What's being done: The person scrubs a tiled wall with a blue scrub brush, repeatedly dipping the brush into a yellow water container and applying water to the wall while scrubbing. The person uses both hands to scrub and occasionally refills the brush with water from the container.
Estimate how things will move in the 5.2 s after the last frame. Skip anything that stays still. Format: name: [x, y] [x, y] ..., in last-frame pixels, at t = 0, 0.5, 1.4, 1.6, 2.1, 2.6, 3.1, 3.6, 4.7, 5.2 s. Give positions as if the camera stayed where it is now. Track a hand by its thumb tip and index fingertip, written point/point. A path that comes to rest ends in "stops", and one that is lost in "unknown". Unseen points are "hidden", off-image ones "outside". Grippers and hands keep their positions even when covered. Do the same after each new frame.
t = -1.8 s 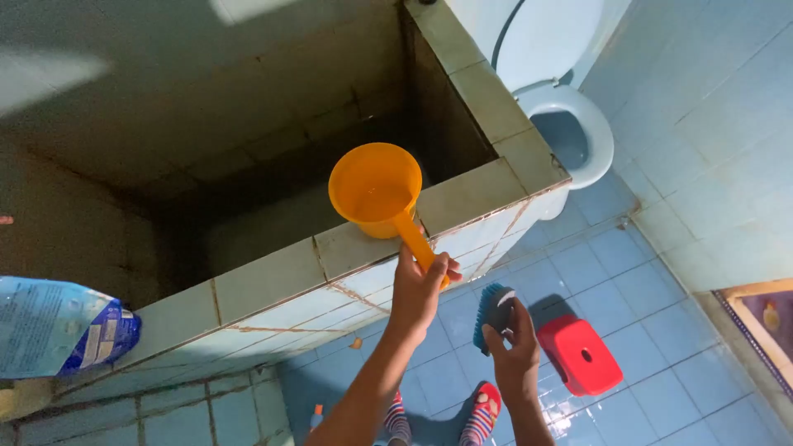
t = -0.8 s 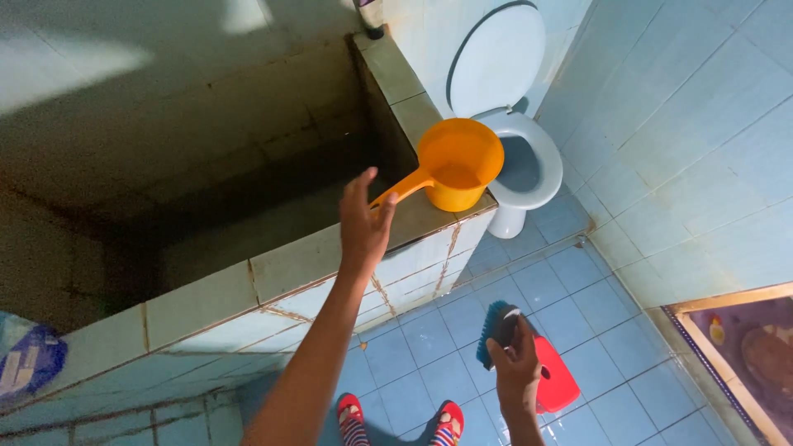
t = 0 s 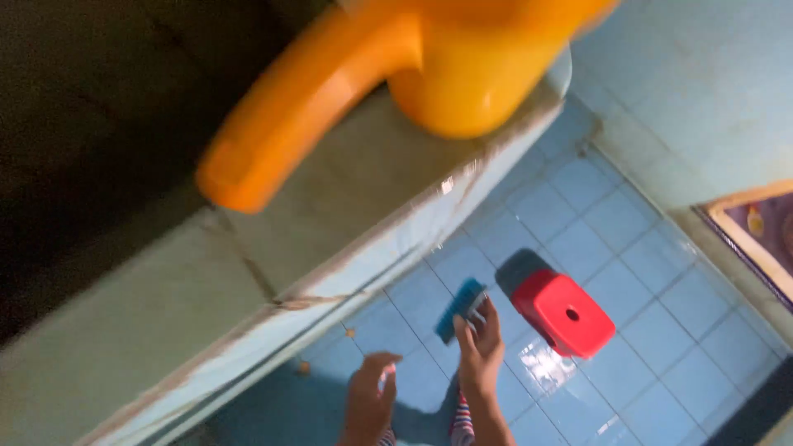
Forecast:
blue scrub brush: [463, 311] [450, 272] [424, 262] [433, 254] [439, 248] [441, 245] [435, 252] stops
left hand: [388, 368]/[399, 360] [430, 339]/[436, 329] [382, 324]/[391, 318] [376, 328]/[385, 321] [371, 334]/[380, 328] [364, 341]/[372, 332] [366, 336]/[373, 326] [364, 334]/[371, 325] [366, 347]/[371, 337] [369, 347]/[375, 337]
right hand: [459, 320]/[481, 295] [452, 277]/[464, 259] [420, 271]/[435, 253] [428, 264]/[446, 248] [434, 255]/[453, 243] [436, 251]/[456, 241] [429, 259]/[448, 244] [428, 261]/[445, 245] [422, 263]/[435, 248] [421, 263]/[439, 247]

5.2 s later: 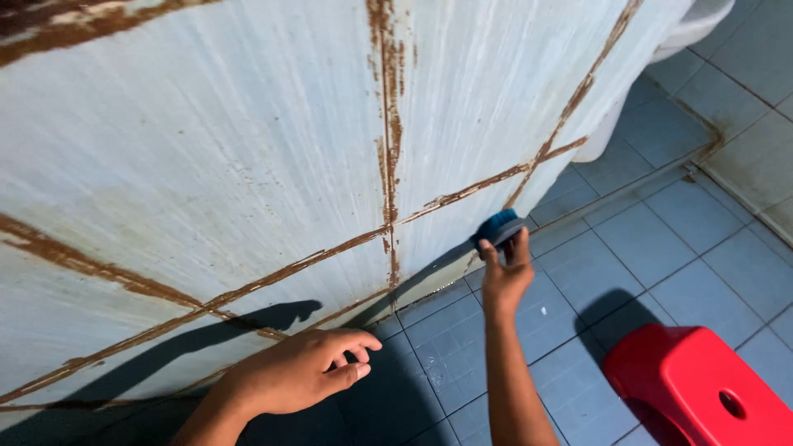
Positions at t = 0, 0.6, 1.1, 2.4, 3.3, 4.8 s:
blue scrub brush: [499, 230] [498, 243] [495, 243] [410, 269] [496, 223] [533, 208]
left hand: [365, 365]/[378, 354] [350, 360]/[365, 339] [367, 363]/[380, 349] [339, 340]/[354, 317] [362, 347]/[382, 331] [375, 358]/[391, 347]
right hand: [481, 242]/[516, 219] [481, 251]/[508, 231] [480, 248]/[504, 234] [393, 283]/[415, 268] [483, 233]/[523, 209] [527, 212]/[558, 201]

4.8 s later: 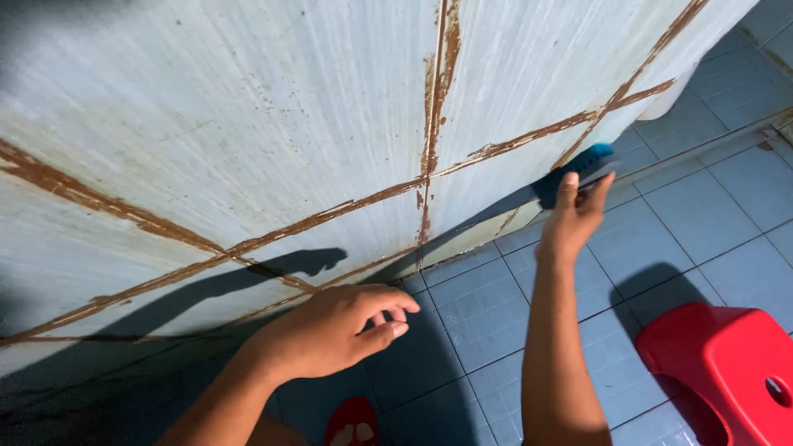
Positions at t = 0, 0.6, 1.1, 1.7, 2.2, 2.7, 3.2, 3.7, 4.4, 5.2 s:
blue scrub brush: [582, 172] [539, 152] [520, 167] [435, 203] [448, 206] [467, 193] [496, 165] [523, 158] [559, 171] [440, 215]
left hand: [399, 327]/[415, 316] [394, 306]/[409, 301] [391, 314]/[406, 304] [396, 283]/[410, 266] [389, 273]/[409, 255] [390, 268]/[411, 253] [383, 270]/[402, 258] [392, 286]/[412, 271] [383, 300]/[398, 286] [388, 295]/[403, 279]
right hand: [576, 177]/[612, 165] [512, 173]/[579, 148] [493, 189]/[551, 167] [408, 228]/[465, 187] [421, 226]/[472, 186] [439, 209]/[501, 172] [461, 189]/[527, 155] [493, 177]/[554, 149] [551, 169]/[590, 161] [415, 231]/[469, 206]

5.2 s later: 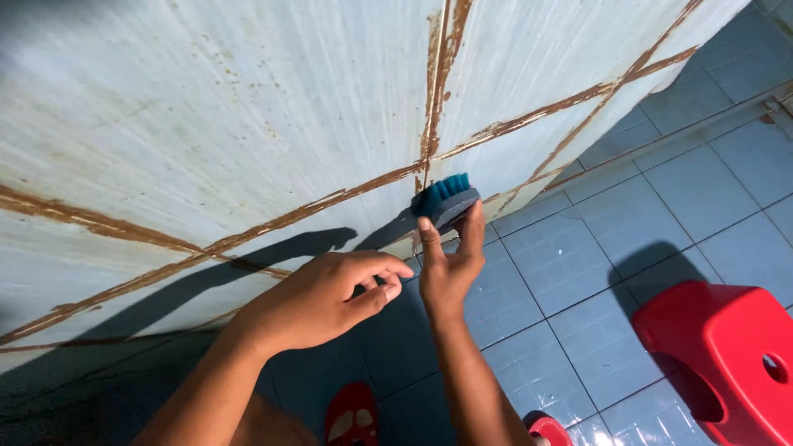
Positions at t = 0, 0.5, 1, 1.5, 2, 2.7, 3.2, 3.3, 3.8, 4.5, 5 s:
blue scrub brush: [447, 203] [492, 207] [489, 229] [619, 255] hidden hidden hidden hidden hidden hidden hidden
left hand: [397, 292]/[411, 273] [385, 297]/[399, 278] [428, 277]/[436, 258] [435, 308]/[438, 305] unknown
right hand: [421, 220]/[478, 194] [490, 193]/[515, 195] [484, 219]/[510, 217] [623, 244]/[633, 250] unknown

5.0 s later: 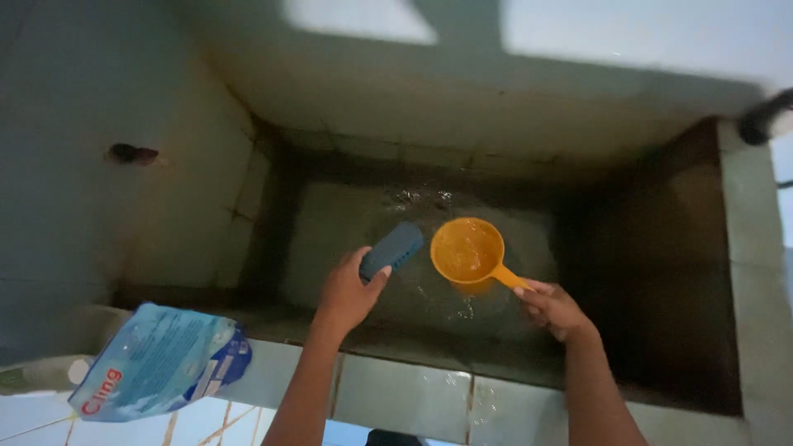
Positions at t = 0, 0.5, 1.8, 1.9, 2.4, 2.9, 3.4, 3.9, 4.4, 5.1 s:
yellow plastic water dipper: [470, 255] [594, 371] outside outside [538, 428] [516, 411] [514, 410] [514, 409] [520, 416] [519, 425]
blue scrub brush: [392, 251] [521, 359] outside outside [539, 445] [506, 417] [496, 407] [487, 394] stops
left hand: [385, 270]/[367, 249] [520, 407]/[478, 351] outside outside outside/[533, 434] [503, 424]/[502, 399] [491, 413]/[490, 391] [483, 398]/[482, 380] [476, 397]/[474, 378] [481, 399]/[481, 381]
right hand: [514, 292]/[509, 283] outside/[620, 412] outside outside outside [522, 441]/outside [529, 422]/[531, 417] [505, 396]/[509, 397] [522, 411]/[515, 405] [562, 420]/[560, 400]

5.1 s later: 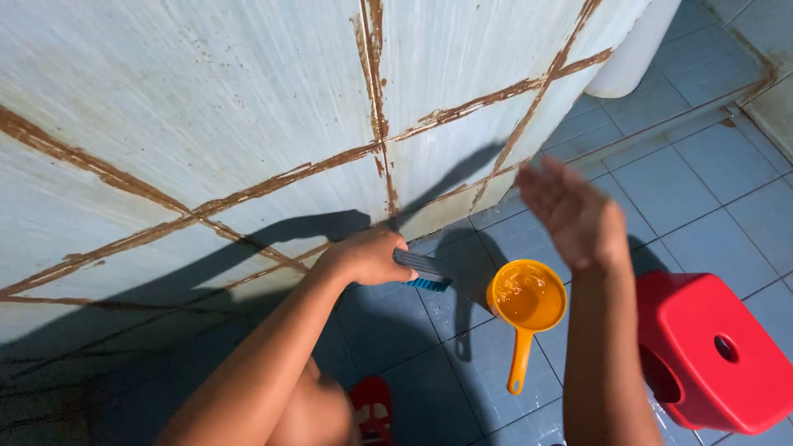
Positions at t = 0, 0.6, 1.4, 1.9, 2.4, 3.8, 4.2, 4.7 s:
blue scrub brush: [421, 269] [410, 266] [438, 265] [456, 275] [515, 271] [544, 241] [485, 211] [551, 128]
left hand: [410, 267]/[402, 246] [398, 268]/[391, 246] [424, 267]/[419, 247] [444, 276]/[439, 252] [504, 278]/[503, 251] [414, 276]/[413, 259] [422, 232]/[429, 222] [424, 250]/[439, 244]
right hand: [573, 178]/[546, 157] [536, 297]/[517, 291] [533, 308]/[551, 286] [524, 284]/[528, 275] [506, 297]/[508, 260] [560, 225]/[555, 227] [484, 216]/[508, 215] [535, 145]/[580, 124]

